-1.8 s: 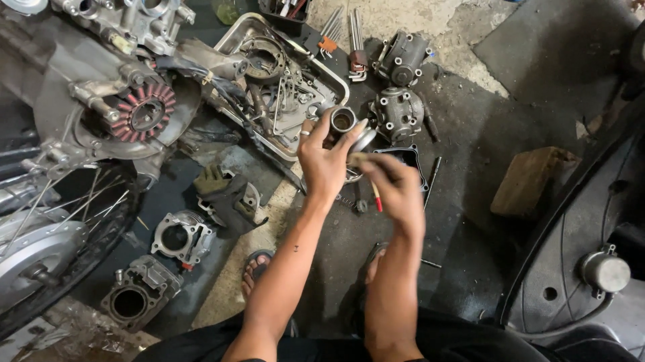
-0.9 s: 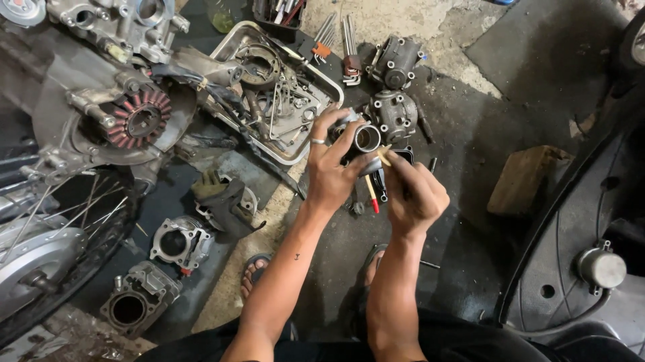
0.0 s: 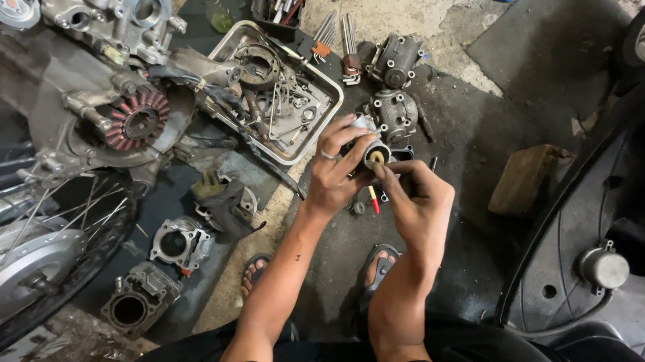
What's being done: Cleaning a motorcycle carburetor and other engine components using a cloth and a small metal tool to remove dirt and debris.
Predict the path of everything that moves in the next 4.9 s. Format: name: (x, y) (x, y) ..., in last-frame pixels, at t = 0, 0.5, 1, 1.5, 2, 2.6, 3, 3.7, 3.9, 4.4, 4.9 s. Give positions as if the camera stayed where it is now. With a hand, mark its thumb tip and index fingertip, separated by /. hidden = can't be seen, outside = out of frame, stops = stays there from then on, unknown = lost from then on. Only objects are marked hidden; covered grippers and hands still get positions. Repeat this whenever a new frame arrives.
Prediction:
metal carburetor body with round bore: (370, 153) (371, 156) (357, 150) (369, 159) (374, 159) (370, 161) (376, 163) (374, 162) (374, 162) (375, 164) (359, 170)
left hand: (388, 162)/(378, 138) (384, 165)/(371, 140) (372, 157)/(357, 132) (382, 174)/(377, 145) (385, 181)/(385, 150) (387, 177)/(378, 145) (390, 178)/(383, 147) (388, 174)/(383, 146) (389, 174)/(383, 146) (388, 176)/(379, 148) (374, 173)/(365, 152)
right hand: (377, 165)/(381, 171) (412, 159)/(409, 164) (409, 163)/(405, 157) (379, 186)/(374, 163) (353, 192)/(369, 179) (424, 180)/(427, 160) (410, 174)/(422, 167) (386, 161)/(386, 153) (385, 160)/(384, 156) (415, 185)/(405, 170) (412, 171)/(411, 152)

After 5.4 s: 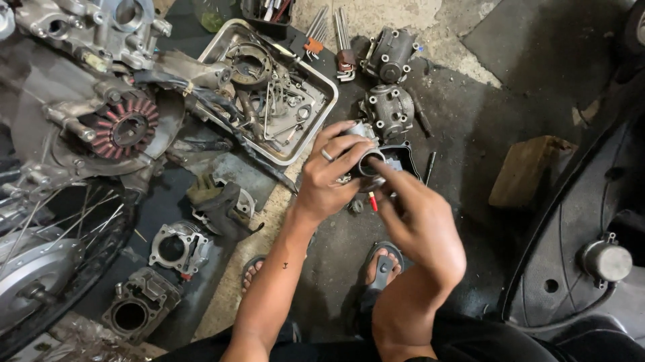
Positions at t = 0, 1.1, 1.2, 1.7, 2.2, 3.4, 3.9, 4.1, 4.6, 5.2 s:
metal carburetor body with round bore: (368, 158) (373, 161) (371, 159) (367, 159) (361, 160) (317, 152) (356, 161) (397, 164) (403, 169) (411, 167)
left hand: (381, 167)/(372, 146) (382, 172)/(378, 152) (381, 171)/(375, 149) (384, 165)/(367, 135) (378, 164)/(362, 136) (329, 146)/(310, 127) (370, 165)/(359, 145) (404, 167)/(399, 145) (400, 175)/(406, 158) (407, 178)/(411, 157)
right hand: (377, 197)/(372, 162) (370, 194)/(367, 174) (373, 196)/(368, 167) (363, 191)/(384, 139) (362, 194)/(379, 145) (334, 205)/(337, 199) (333, 207)/(334, 202) (340, 207)/(347, 204) (367, 203)/(372, 200) (431, 235)/(430, 228)

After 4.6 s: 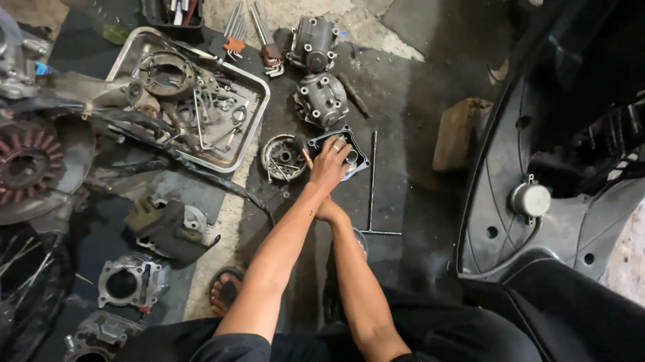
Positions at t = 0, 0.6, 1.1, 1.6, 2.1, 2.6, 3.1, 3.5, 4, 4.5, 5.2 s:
long coil spring: hidden hidden hidden hidden hidden hidden hidden hidden (260, 159) (228, 173) (225, 174)
round grey metal cap: (314, 205) (314, 205) (314, 205) (314, 205) (314, 205) (315, 205) (317, 205) (318, 205) (292, 197) (315, 162) (316, 156)
left hand: (349, 165)/(350, 148) (355, 167)/(354, 147) (357, 167)/(355, 138) (292, 132)/(272, 123) (224, 139)/(211, 135) (236, 134)/(223, 129) (255, 135)/(246, 129) (253, 134)/(244, 129) (253, 135)/(245, 130) (238, 141)/(221, 109) (225, 140)/(203, 106)
right hand: (320, 200)/(325, 196) (387, 218)/(386, 211) (329, 186)/(331, 180) (289, 170)/(289, 163) (271, 174)/(276, 164) (291, 200)/(301, 176) (300, 208)/(312, 193) (309, 209)/(326, 198) (296, 186)/(290, 187) (339, 155)/(306, 141) (337, 149)/(308, 141)

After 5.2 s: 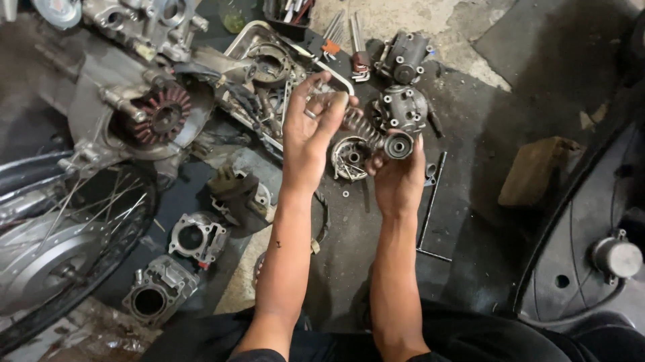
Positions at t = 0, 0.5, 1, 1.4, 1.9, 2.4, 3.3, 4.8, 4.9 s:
long coil spring: (357, 123) (261, 149) (212, 171) (266, 142) hidden hidden hidden hidden hidden
olive and black glove rag: (238, 196) (238, 196) (251, 197) (334, 170) (340, 155) (336, 141) (343, 154) (305, 142) (312, 134)
left hand: (344, 104)/(330, 74) (243, 109)/(237, 97) (187, 135)/(188, 127) (254, 112)/(257, 105) (351, 127)/(356, 123) (351, 135)/(354, 123) (349, 140)/(348, 126) (270, 92)/(307, 92) (325, 107)/(312, 80)
right hand: (421, 143)/(392, 131) (277, 179)/(278, 186) (250, 181)/(250, 180) (338, 138)/(344, 136) (321, 151)/(321, 136) (361, 129)/(359, 122) (337, 163)/(352, 140) (297, 168)/(290, 153) (315, 156)/(306, 137)

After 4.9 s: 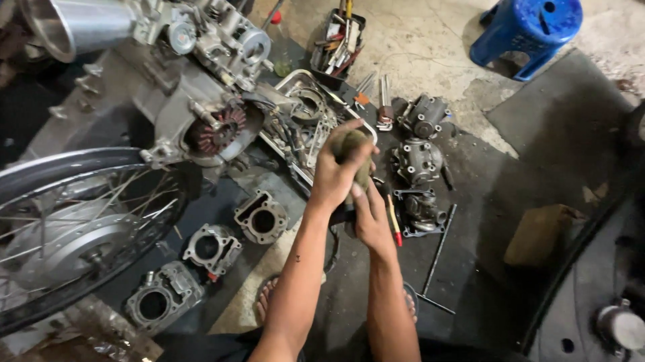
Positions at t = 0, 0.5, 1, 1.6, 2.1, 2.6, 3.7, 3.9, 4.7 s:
long coil spring: hidden hidden hidden (361, 198) (350, 197) (340, 197) (424, 173) (414, 168) (456, 154)
olive and black glove rag: (354, 166) (352, 170) (351, 176) (360, 183) (336, 172) (326, 190) (397, 194) (389, 207) (402, 221)
left hand: (375, 143)/(365, 122) (337, 124)/(362, 140) (339, 126)/(358, 149) (355, 133)/(364, 156) (302, 129)/(318, 136) (310, 140)/(322, 162) (400, 190)/(397, 173) (392, 198)/(387, 181) (416, 195)/(419, 204)
right hand: (355, 184)/(349, 168) (353, 191)/(349, 169) (375, 177)/(361, 202) (375, 175)/(375, 174) (347, 192)/(346, 181) (378, 204)/(368, 196) (436, 168)/(426, 160) (422, 175)/(413, 170) (470, 170)/(463, 158)

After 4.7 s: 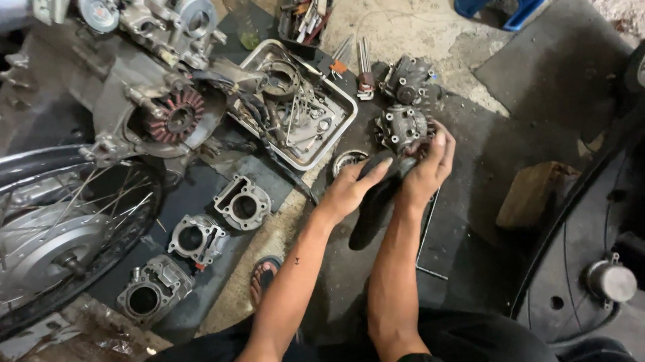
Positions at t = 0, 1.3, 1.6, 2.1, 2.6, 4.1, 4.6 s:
long coil spring: (428, 119) (446, 168) (414, 152) (399, 152) (399, 152) (409, 149) (466, 186)
round grey metal cap: hidden hidden hidden hidden hidden (368, 148) (403, 172)
olive and black glove rag: (376, 196) (367, 174) (361, 167) (361, 171) (364, 172) (363, 174) (391, 185)
left hand: (386, 168)/(392, 177) (383, 152)/(381, 154) (371, 135)/(373, 150) (371, 144)/(377, 150) (374, 144)/(377, 149) (358, 142)/(368, 137) (396, 158)/(404, 156)
right hand: (443, 135)/(436, 122) (390, 161)/(411, 157) (373, 150)/(385, 121) (380, 135)/(377, 137) (383, 133)/(376, 145) (389, 134)/(378, 136) (462, 189)/(454, 187)

